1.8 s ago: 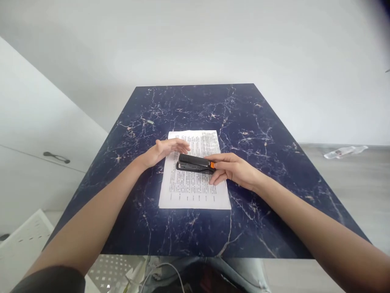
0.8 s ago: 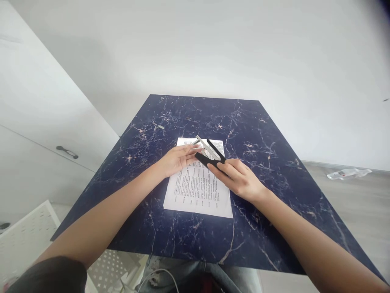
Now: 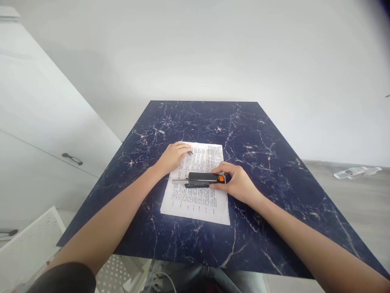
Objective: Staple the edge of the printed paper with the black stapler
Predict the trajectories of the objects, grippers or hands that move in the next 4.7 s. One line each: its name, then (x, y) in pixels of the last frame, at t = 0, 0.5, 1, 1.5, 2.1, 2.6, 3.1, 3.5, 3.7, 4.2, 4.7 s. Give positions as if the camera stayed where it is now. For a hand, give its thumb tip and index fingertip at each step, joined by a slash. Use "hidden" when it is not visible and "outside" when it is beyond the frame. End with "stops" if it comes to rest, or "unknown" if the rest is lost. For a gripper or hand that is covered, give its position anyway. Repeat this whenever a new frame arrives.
black stapler with orange button: (205, 179) (205, 179) (205, 179) (205, 179) (205, 179) (213, 173) (219, 167) stops
strip of staples: hidden (206, 160) (250, 148) (250, 143) stops
strip of staples: (190, 152) (200, 158) (161, 132) (161, 135) (175, 142) (191, 149) (199, 164) (199, 166) (199, 166) hidden hidden
left hand: (186, 153)/(193, 152) (205, 165)/(204, 162) (160, 139)/(162, 133) (156, 140)/(162, 136) (173, 139)/(171, 139) (188, 150)/(193, 153) (200, 168)/(200, 164) (201, 170)/(201, 167) (201, 170)/(201, 168) (191, 171)/(197, 167) (202, 163)/(204, 163)
right hand: (211, 185)/(210, 177) (210, 171)/(206, 163) (254, 150)/(253, 151) (256, 146)/(251, 143) (240, 149)/(236, 144) (215, 180)/(211, 168) (221, 174)/(217, 164) stops

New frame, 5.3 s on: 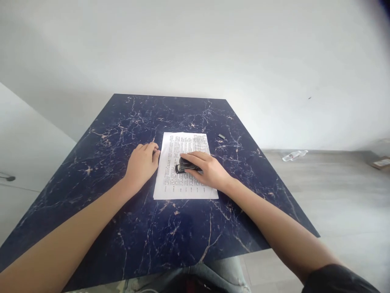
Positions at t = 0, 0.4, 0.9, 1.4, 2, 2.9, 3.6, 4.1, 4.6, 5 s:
black stapler with orange button: (190, 166) (190, 170) (189, 176) (186, 184) (216, 148) (214, 154) (213, 157) (214, 157) (214, 160) (213, 162)
printed paper sheets: (185, 164) (185, 164) (186, 174) (183, 181) (179, 175) (178, 171) (174, 172) stops
left hand: (158, 152)/(160, 151) (163, 154)/(162, 149) (163, 155)/(162, 147) (163, 155)/(162, 146) (163, 155)/(166, 149) (165, 154)/(165, 143) stops
right hand: (188, 169)/(179, 156) (192, 170)/(179, 161) (190, 177)/(178, 168) (186, 188)/(173, 175) (214, 149)/(211, 138) (209, 158)/(205, 151) (209, 161)/(204, 154) (210, 161)/(205, 155) (210, 164)/(204, 158) (209, 166)/(204, 159)

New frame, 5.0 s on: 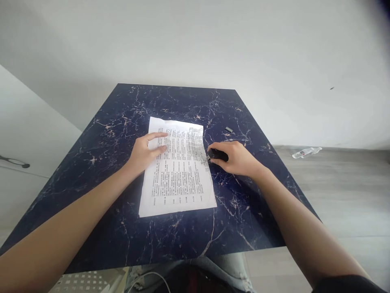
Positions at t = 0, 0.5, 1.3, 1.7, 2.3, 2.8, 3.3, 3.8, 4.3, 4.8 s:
black stapler with orange button: (219, 155) (216, 157) (212, 158) (211, 157) (212, 157) (216, 157) (215, 158) (213, 158) stops
right hand: (214, 160)/(209, 152) (212, 162)/(207, 155) (208, 162)/(202, 155) (207, 161)/(201, 154) (208, 161)/(201, 153) (211, 162)/(204, 156) (213, 146)/(209, 154) (212, 145)/(212, 157) (211, 147)/(212, 158) (210, 147)/(215, 160)

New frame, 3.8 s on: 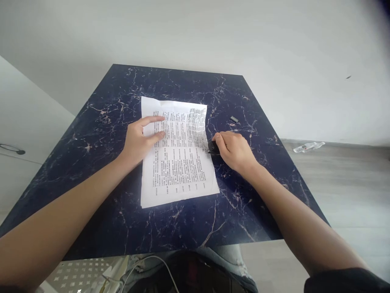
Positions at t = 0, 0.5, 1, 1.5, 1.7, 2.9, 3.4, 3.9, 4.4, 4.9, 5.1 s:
black stapler with orange button: (216, 148) (214, 148) (213, 148) (214, 148) (220, 144) (194, 163) (200, 174) (231, 182) (256, 187) (254, 187) (238, 178)
printed paper sheets: (178, 150) (178, 150) (178, 150) (178, 150) (178, 151) (189, 165) (189, 166) (218, 169) (244, 173) (242, 175) (227, 167)
left hand: (165, 133)/(166, 120) (164, 133)/(166, 121) (165, 133)/(166, 121) (165, 133)/(166, 121) (165, 133)/(166, 121) (177, 149)/(181, 140) (166, 132)/(171, 129) (162, 133)/(167, 132) (158, 128)/(165, 131) (91, 96)/(111, 110) (50, 98)/(64, 118)
right hand: (216, 134)/(215, 148) (215, 136)/(215, 149) (214, 137)/(218, 151) (214, 135)/(215, 149) (224, 128)/(226, 145) (189, 167)/(201, 169) (195, 153)/(185, 144) (224, 163)/(209, 148) (241, 143)/(237, 128) (220, 135)/(223, 119) (201, 130)/(205, 114)

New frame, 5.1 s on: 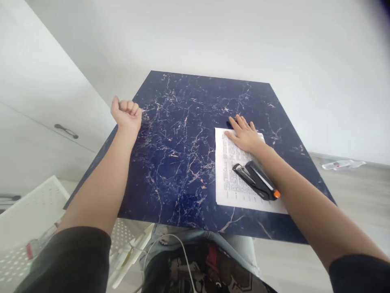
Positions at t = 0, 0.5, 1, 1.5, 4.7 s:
black stapler with orange button: (257, 180) (174, 164) (162, 165) (204, 171) (217, 167)
printed paper sheets: (247, 168) (170, 155) (160, 156) (199, 160) (215, 161)
left hand: (114, 97)/(121, 112) (92, 97)/(102, 113) (98, 98)/(103, 112) (104, 94)/(108, 112) (171, 107)/(167, 121)
right hand: (225, 132)/(229, 118) (156, 123)/(166, 111) (149, 134)/(146, 127) (188, 145)/(179, 133) (214, 179)/(223, 164)

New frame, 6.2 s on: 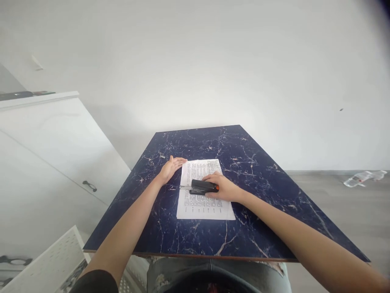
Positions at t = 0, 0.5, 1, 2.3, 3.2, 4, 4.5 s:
black stapler with orange button: (204, 187) (208, 172) (212, 170) (203, 187) (203, 187) (210, 175) (209, 178)
left hand: (173, 153)/(182, 160) (182, 162)/(190, 163) (181, 163)/(180, 157) (165, 160)/(166, 157) (164, 163)/(166, 162) (188, 165)/(191, 166) (198, 177)/(200, 176)
right hand: (206, 196)/(203, 188) (215, 177)/(203, 174) (213, 176)/(211, 172) (242, 162)/(240, 164) (239, 160)/(234, 159) (213, 180)/(210, 175) (214, 183)/(211, 177)

